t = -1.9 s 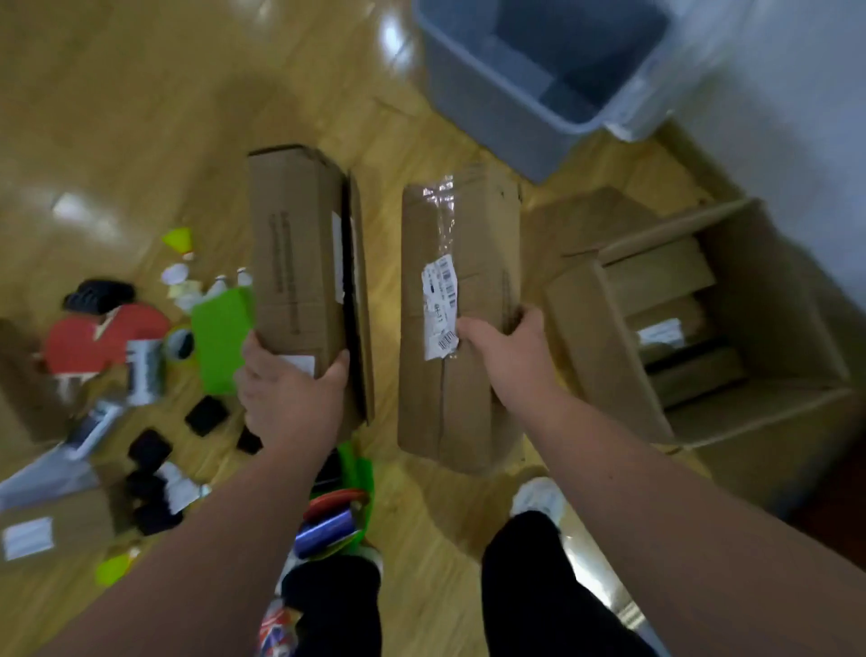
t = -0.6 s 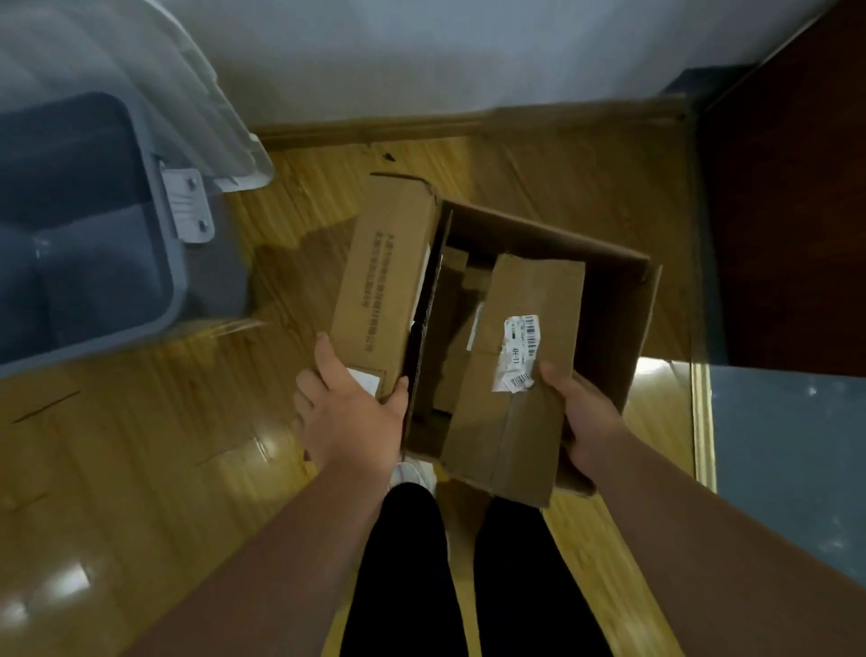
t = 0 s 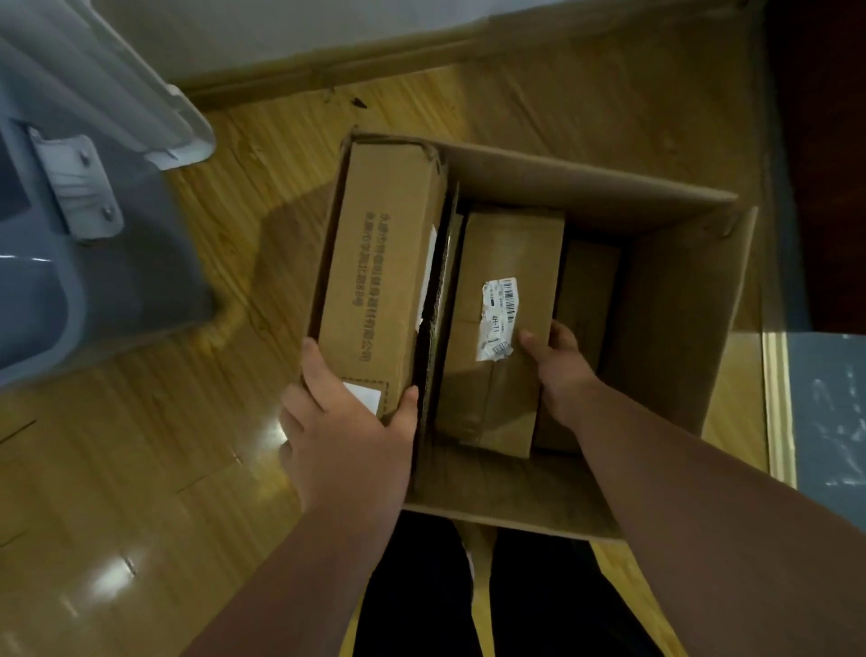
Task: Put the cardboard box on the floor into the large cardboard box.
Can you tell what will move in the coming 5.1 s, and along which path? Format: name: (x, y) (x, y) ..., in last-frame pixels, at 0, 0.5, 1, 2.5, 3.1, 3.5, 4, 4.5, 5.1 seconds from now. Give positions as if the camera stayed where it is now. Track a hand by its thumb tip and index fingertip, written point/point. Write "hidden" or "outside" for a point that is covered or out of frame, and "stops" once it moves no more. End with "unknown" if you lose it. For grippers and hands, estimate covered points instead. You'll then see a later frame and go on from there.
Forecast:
cardboard box with small printed text: (382, 278) (414, 299) (422, 309) hidden hidden hidden hidden hidden hidden
left hand: (416, 388)/(303, 336) (426, 368)/(327, 323) (369, 362)/(348, 292) unknown
right hand: (522, 334)/(542, 323) (519, 298)/(522, 294) (462, 345)/(465, 312) unknown

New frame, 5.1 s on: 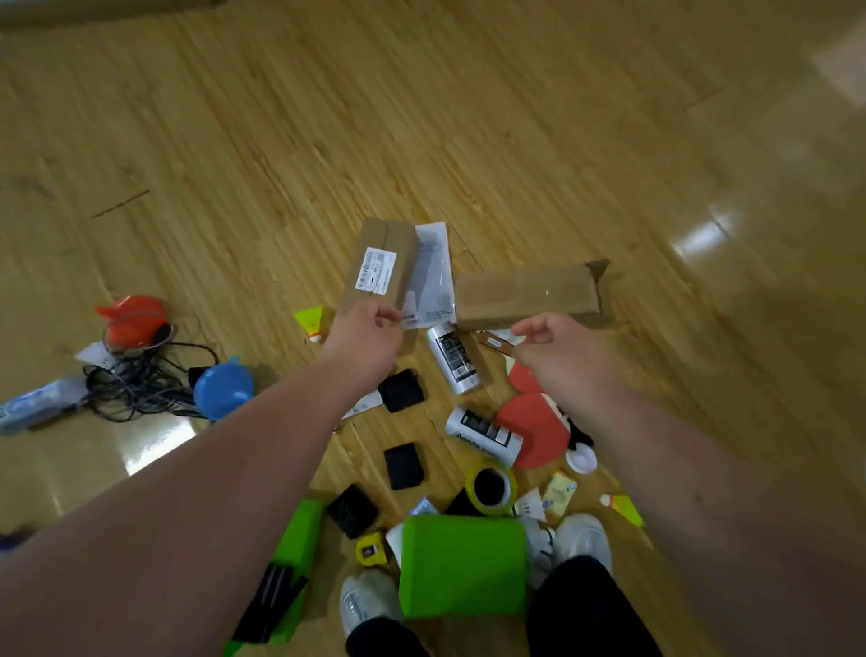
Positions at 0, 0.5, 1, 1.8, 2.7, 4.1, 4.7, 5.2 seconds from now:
cardboard box with white barcode label: (377, 271) (372, 281) (371, 280) (172, 382) hidden hidden outside outside
long cardboard box with large Chinese characters: (528, 295) (528, 296) (530, 290) (470, 279) hidden hidden outside outside
left hand: (393, 320)/(397, 312) (412, 323)/(371, 292) (400, 326)/(358, 286) (272, 535)/outside unknown
right hand: (517, 348)/(509, 330) (500, 329)/(490, 279) (492, 327)/(482, 267) (465, 582)/outside unknown

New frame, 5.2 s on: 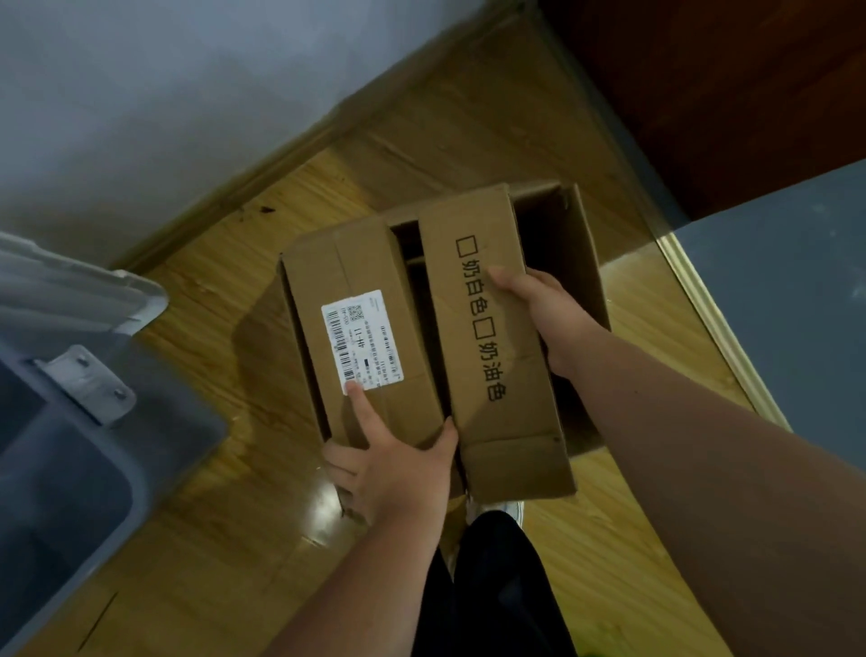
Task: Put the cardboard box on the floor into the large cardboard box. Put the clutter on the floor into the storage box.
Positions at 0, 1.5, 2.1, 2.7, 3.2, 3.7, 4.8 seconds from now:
cardboard box with white barcode label: (365, 350) (366, 347) (390, 409) (390, 409) (390, 409) (390, 409) hidden
long cardboard box with large Chinese characters: (494, 345) (455, 344) (452, 350) (452, 350) (452, 350) (452, 350) hidden
left hand: (454, 418)/(342, 381) (414, 312)/(362, 290) (459, 276)/(435, 273) (496, 276)/(475, 276) unknown
right hand: (487, 275)/(513, 273) (488, 273)/(490, 263) (546, 289)/(535, 289) (565, 304)/(553, 301) unknown

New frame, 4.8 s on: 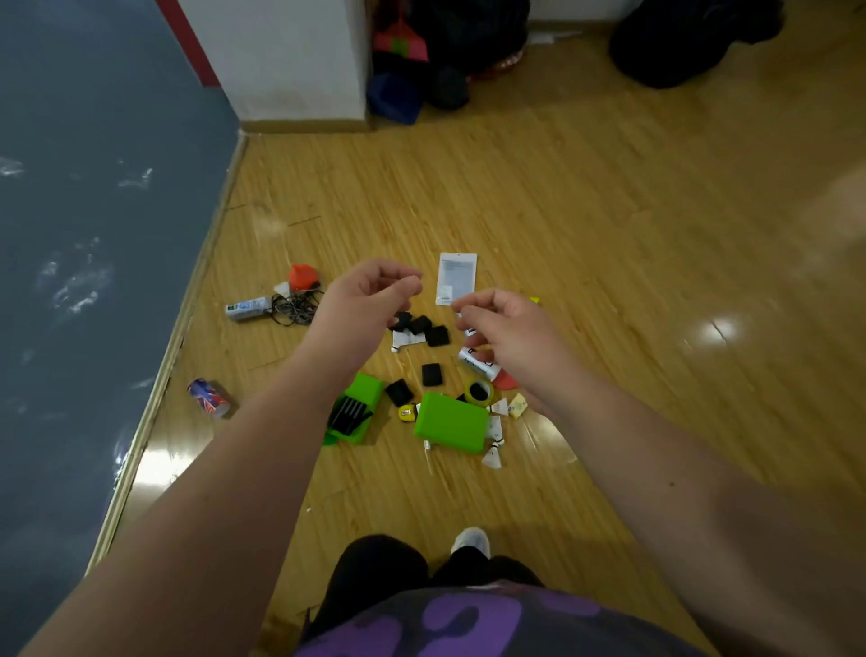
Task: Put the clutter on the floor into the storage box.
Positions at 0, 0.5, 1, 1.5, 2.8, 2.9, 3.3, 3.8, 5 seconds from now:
green foam yoga block: (452, 423) (452, 423) (452, 423) (450, 422) (414, 345) (421, 340) (454, 330) (442, 332) (460, 316)
silver Agnite shuttlecock tube: (479, 363) (479, 363) (479, 363) (479, 363) (480, 359) (485, 367) (469, 371) (466, 376) (482, 368)
yellow tape roll: (479, 392) (479, 392) (479, 392) (479, 392) (479, 392) (479, 392) (486, 382) (485, 383) (518, 391)
left hand: (413, 278)/(421, 275) (452, 238)/(456, 240) (449, 320)/(452, 318) (439, 394)/(418, 392) (404, 337)/(383, 351) (408, 334)/(399, 345) (426, 335)/(431, 342) (423, 335)/(423, 342) (441, 316)/(438, 325)
right hand: (461, 308)/(451, 307) (470, 252)/(464, 250) (474, 326)/(470, 326) (479, 403)/(478, 408) (485, 372)/(488, 375) (487, 379)/(491, 380) (469, 375)/(474, 379) (473, 379)/(474, 387) (492, 371)/(495, 374)

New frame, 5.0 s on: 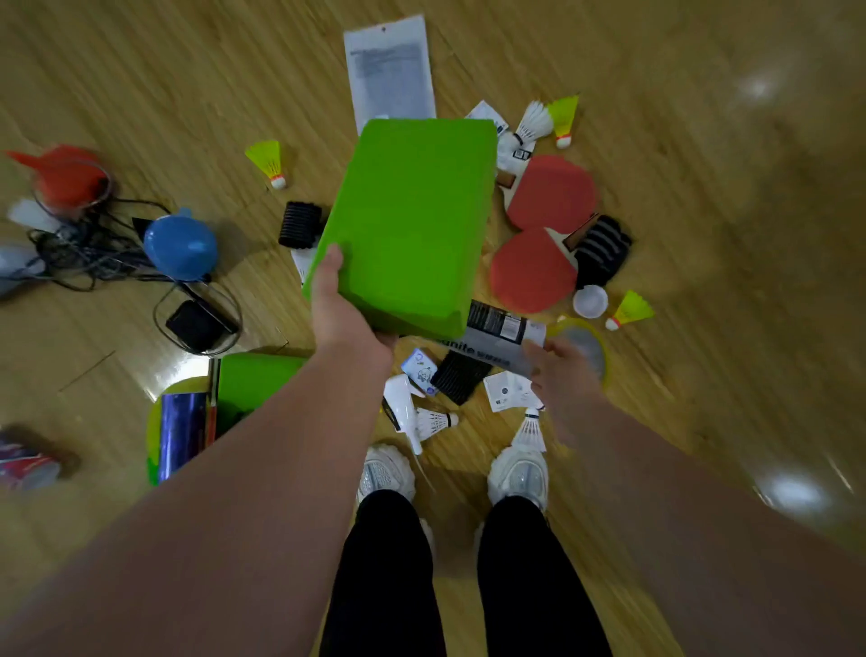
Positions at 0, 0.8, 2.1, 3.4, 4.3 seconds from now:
green foam yoga block: (409, 226) hidden hidden outside outside
silver Agnite shuttlecock tube: (494, 337) hidden hidden outside hidden
yellow tape roll: (578, 352) outside outside outside outside
right hand: (520, 341)/(531, 355) outside unknown

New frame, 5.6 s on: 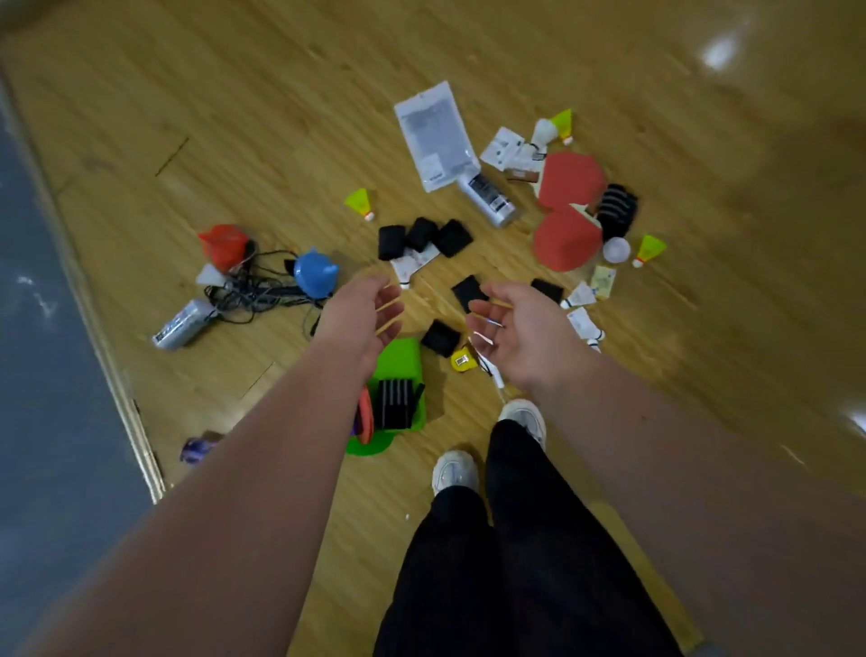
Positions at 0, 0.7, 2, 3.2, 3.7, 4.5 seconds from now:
green foam yoga block: (398, 379) (398, 379) (402, 335) (313, 354) (290, 352) (292, 353)
black wrist wrap with grey stripes: (395, 404) (395, 404) (413, 357) (328, 359) (305, 351) (298, 350)
shiny blue tube: hidden (338, 382) (338, 382) (367, 406) (375, 368) (354, 382)
left hand: (384, 278)/(392, 281) (365, 368)/(366, 362) (387, 338)/(368, 341) (312, 365)/(319, 360) (290, 361)/(296, 355) (289, 360)/(295, 355)
right hand: (488, 290)/(476, 291) (414, 352)/(413, 355) (419, 314)/(442, 316) (361, 416)/(376, 398) (375, 382)/(384, 378) (351, 397)/(367, 381)

